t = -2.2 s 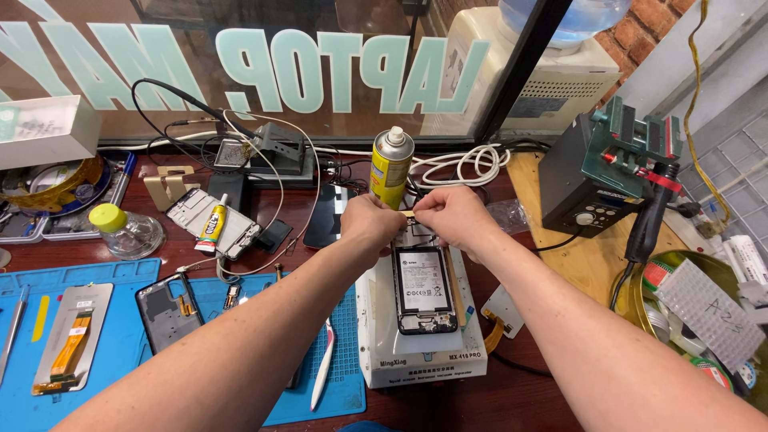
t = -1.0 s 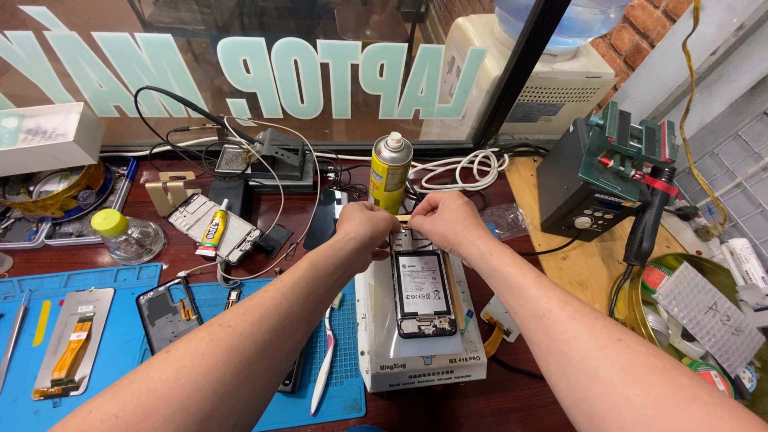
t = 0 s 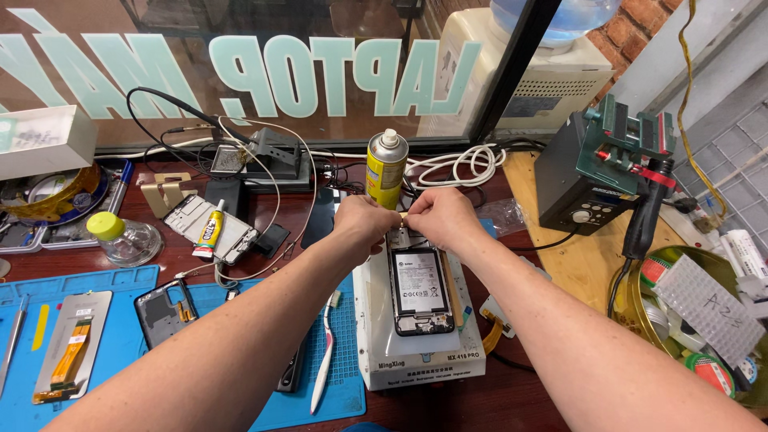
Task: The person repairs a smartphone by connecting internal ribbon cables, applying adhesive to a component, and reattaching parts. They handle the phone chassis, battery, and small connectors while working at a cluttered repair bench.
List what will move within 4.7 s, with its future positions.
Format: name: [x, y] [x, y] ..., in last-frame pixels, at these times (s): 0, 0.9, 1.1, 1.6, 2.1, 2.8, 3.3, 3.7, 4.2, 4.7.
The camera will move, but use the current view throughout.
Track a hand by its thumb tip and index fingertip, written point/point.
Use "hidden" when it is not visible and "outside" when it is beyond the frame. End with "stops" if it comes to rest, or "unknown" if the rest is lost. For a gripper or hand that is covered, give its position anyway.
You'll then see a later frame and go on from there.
left hand: [402, 221]/[385, 218] [399, 220]/[387, 219] [402, 222]/[386, 220] [400, 222]/[385, 220] [400, 222]/[385, 220] [402, 220]/[387, 219] [402, 222]/[387, 218] [401, 222]/[390, 218] [393, 213]/[381, 213] [375, 270]/[375, 262]
right hand: [408, 221]/[414, 219] [410, 220]/[414, 217] [410, 220]/[413, 217] [409, 221]/[413, 217] [410, 217]/[412, 216] [408, 221]/[413, 218] [416, 212]/[415, 216] [423, 206]/[419, 205] [443, 209]/[439, 210] [442, 255]/[442, 243]

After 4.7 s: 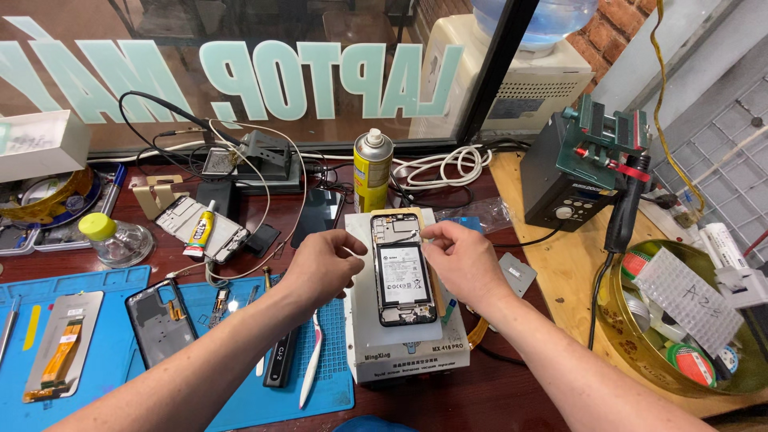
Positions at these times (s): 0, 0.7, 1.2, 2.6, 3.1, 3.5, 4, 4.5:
left hand: [360, 265]/[361, 257] [392, 279]/[351, 236] [395, 279]/[347, 251] [377, 281]/[371, 251] [386, 272]/[378, 264] [278, 327]/[283, 321] [264, 314]/[266, 315] [371, 277]/[346, 258]
right hand: [425, 249]/[425, 238] [420, 266]/[430, 237] [424, 268]/[432, 242] [417, 267]/[429, 253] [412, 262]/[419, 254] [395, 234]/[385, 232] [374, 246]/[371, 245] [382, 249]/[379, 240]

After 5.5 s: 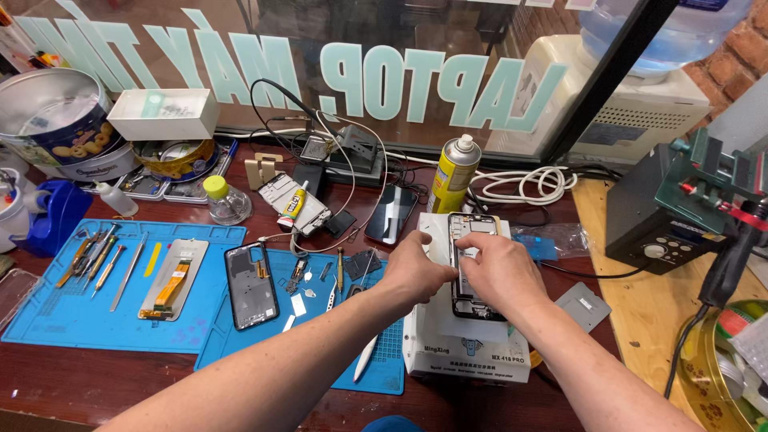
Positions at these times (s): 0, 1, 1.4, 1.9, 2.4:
left hand: [456, 274]/[426, 239] [453, 278]/[436, 254] [450, 276]/[442, 267] [444, 276]/[444, 267] [431, 272]/[431, 269]

